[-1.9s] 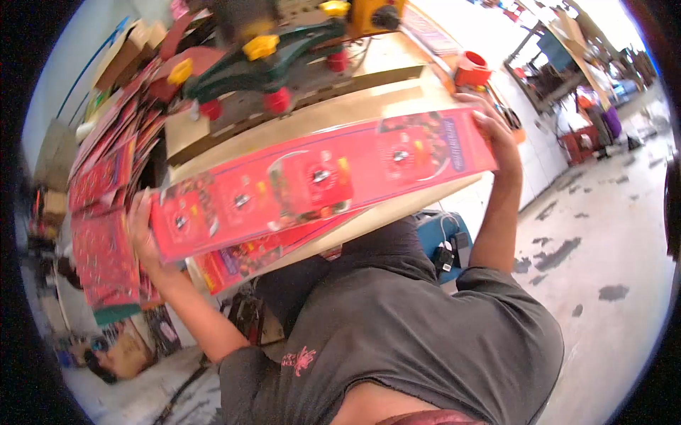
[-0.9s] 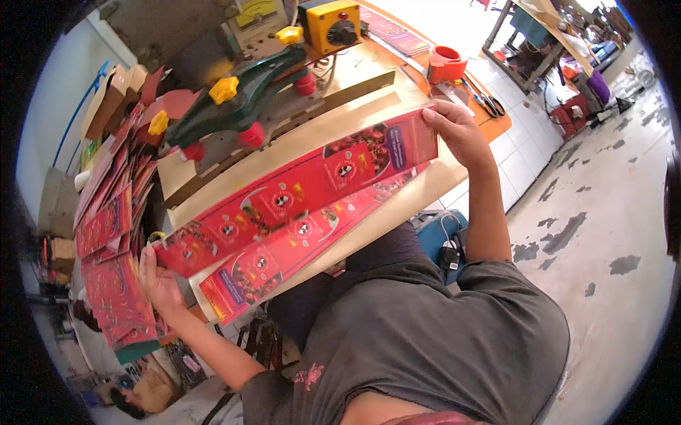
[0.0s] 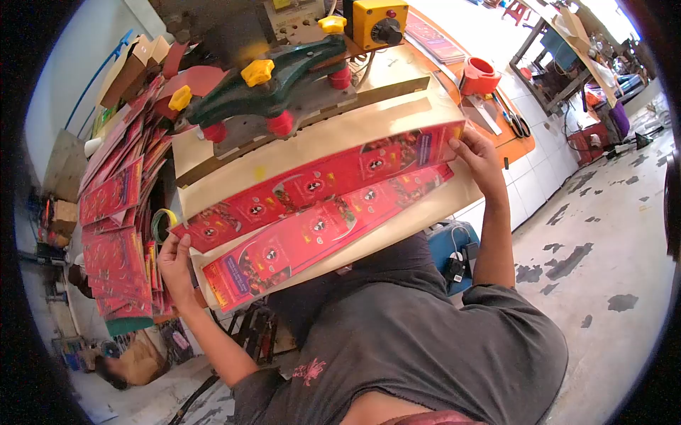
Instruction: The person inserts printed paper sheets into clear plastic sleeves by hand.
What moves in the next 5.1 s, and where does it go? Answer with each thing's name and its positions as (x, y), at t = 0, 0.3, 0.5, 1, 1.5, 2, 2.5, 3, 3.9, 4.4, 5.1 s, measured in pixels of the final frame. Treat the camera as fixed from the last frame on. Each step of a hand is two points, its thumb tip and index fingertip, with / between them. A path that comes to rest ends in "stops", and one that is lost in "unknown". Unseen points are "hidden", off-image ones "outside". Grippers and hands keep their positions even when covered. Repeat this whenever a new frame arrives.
long red printed sheet in clear plastic sleeve: (314, 183) (313, 174) (311, 156) (311, 151) (292, 161) (287, 164) (288, 164) (304, 157) (296, 162) stops
left hand: (185, 235)/(185, 230) (189, 213)/(180, 199) (193, 196)/(189, 184) (195, 194)/(195, 188) (194, 196)/(193, 191) (192, 200)/(191, 195) (195, 199)/(192, 194) (194, 196)/(192, 193) (194, 199)/(192, 195) (197, 221)/(199, 213) (198, 220)/(198, 214)
right hand: (453, 140)/(446, 136) (434, 124)/(439, 122) (420, 114)/(420, 104) (419, 110)/(419, 108) (416, 111)/(417, 108) (415, 109)/(414, 105) (415, 110)/(415, 106) (420, 111)/(423, 106) (421, 110)/(421, 106) (428, 124)/(423, 117) (429, 124)/(424, 118)

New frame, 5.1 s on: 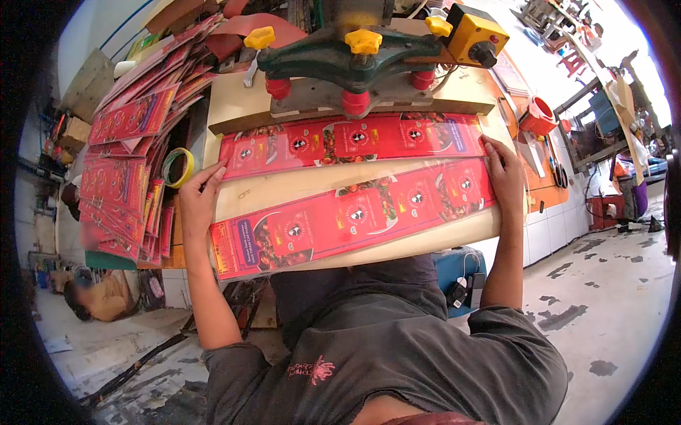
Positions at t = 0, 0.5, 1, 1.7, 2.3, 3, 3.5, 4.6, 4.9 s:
left hand: (221, 171)/(223, 164) (221, 171)/(220, 165) (221, 171)/(221, 163) (221, 171)/(221, 162) (221, 171)/(221, 163) (221, 170)/(220, 161) (229, 147)/(227, 138) (230, 146)/(225, 135) (226, 150)/(219, 137)
right hand: (490, 147)/(486, 139) (490, 146)/(486, 139) (491, 147)/(486, 139) (490, 147)/(485, 139) (491, 146)/(487, 139) (492, 144)/(488, 136) (481, 127)/(480, 121) (484, 128)/(482, 120) (487, 129)/(488, 117)

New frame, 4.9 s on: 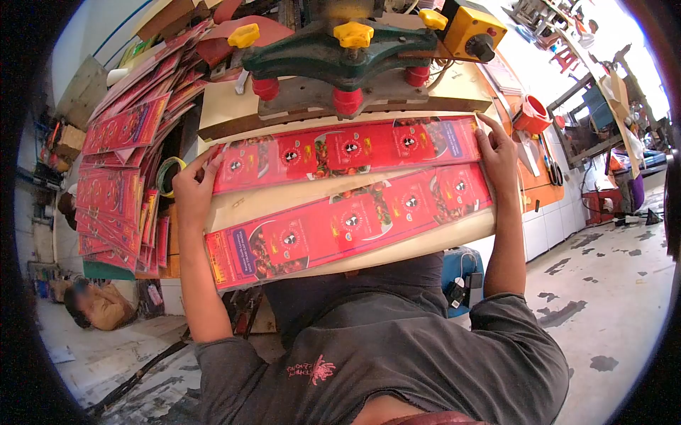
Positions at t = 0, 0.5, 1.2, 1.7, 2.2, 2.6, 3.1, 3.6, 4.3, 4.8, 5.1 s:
long red printed sheet in clear plastic sleeve: (345, 150) (348, 155) (341, 159) (344, 164) (345, 164) (350, 167) (344, 172) (338, 180) (322, 184) stops
left hand: (219, 159)/(212, 146) (207, 157)/(199, 146) (183, 158)/(194, 163) (182, 159)/(186, 176) (185, 163)/(187, 176) (185, 166)/(185, 179) (190, 174)/(193, 184) (181, 175)/(192, 188) stops
right hand: (481, 131)/(481, 118) (499, 131)/(487, 119) (498, 132)/(491, 129) (507, 131)/(502, 131) (509, 131)/(502, 128) (512, 132)/(506, 129) (497, 139)/(500, 142) (446, 152)/(452, 148) (337, 162)/(339, 155) (271, 178)/(279, 164) (268, 179)/(275, 169)

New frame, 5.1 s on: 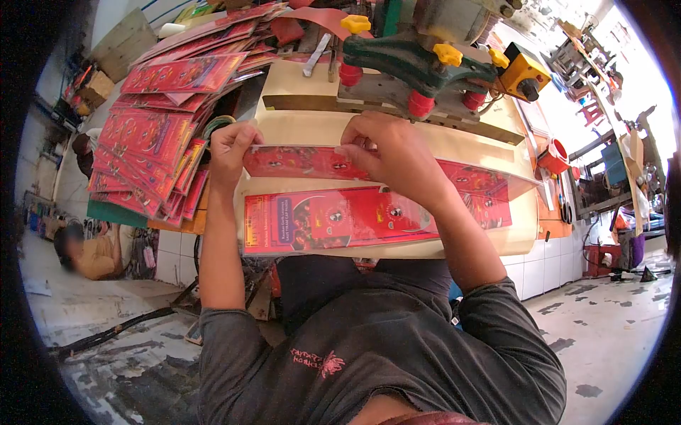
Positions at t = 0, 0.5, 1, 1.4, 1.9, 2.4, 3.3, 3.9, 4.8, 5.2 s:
long red printed sheet in clear plastic sleeve: (392, 166) (401, 169) (415, 167) (418, 172) (413, 255) (420, 265) (412, 264) (417, 253) (426, 228) (445, 217)
left hand: (249, 126)/(256, 145) (245, 127)/(251, 143) (239, 124)/(245, 141) (228, 105)/(231, 123) (296, 199)/(300, 182) (462, 194)/(461, 184) (451, 190)/(449, 182) (424, 157)/(412, 161) (284, 143)/(298, 143) (96, 156)/(104, 146)
right hand: (348, 150)/(355, 143) (397, 153)/(405, 147) (541, 168)/(545, 162) (535, 183)/(529, 172) (504, 200)/(494, 202) (480, 212)/(469, 211) (471, 211)/(462, 207) (485, 208)/(474, 210) (548, 192)/(537, 182) (579, 205)/(574, 190)

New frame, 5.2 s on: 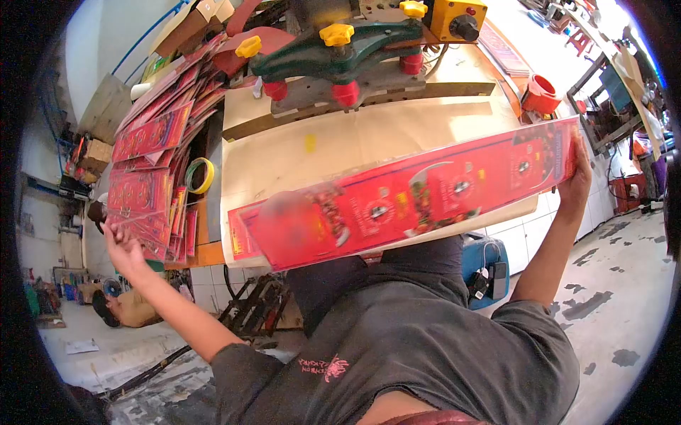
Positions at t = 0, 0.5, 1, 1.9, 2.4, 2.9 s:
long red printed sheet in clear plastic sleeve: (431, 193) (447, 198) (423, 192) (404, 186) stops
left hand: (103, 226)/(108, 216) (150, 197)/(159, 193) (293, 186)/(291, 190) (285, 168)/(287, 179) (275, 159)/(281, 170) (129, 214)/(133, 210)
right hand: (579, 144)/(569, 127) (578, 138)/(568, 126) (566, 134)/(556, 121) (572, 135)/(561, 121) (576, 138)/(564, 122) (573, 144)/(563, 126)

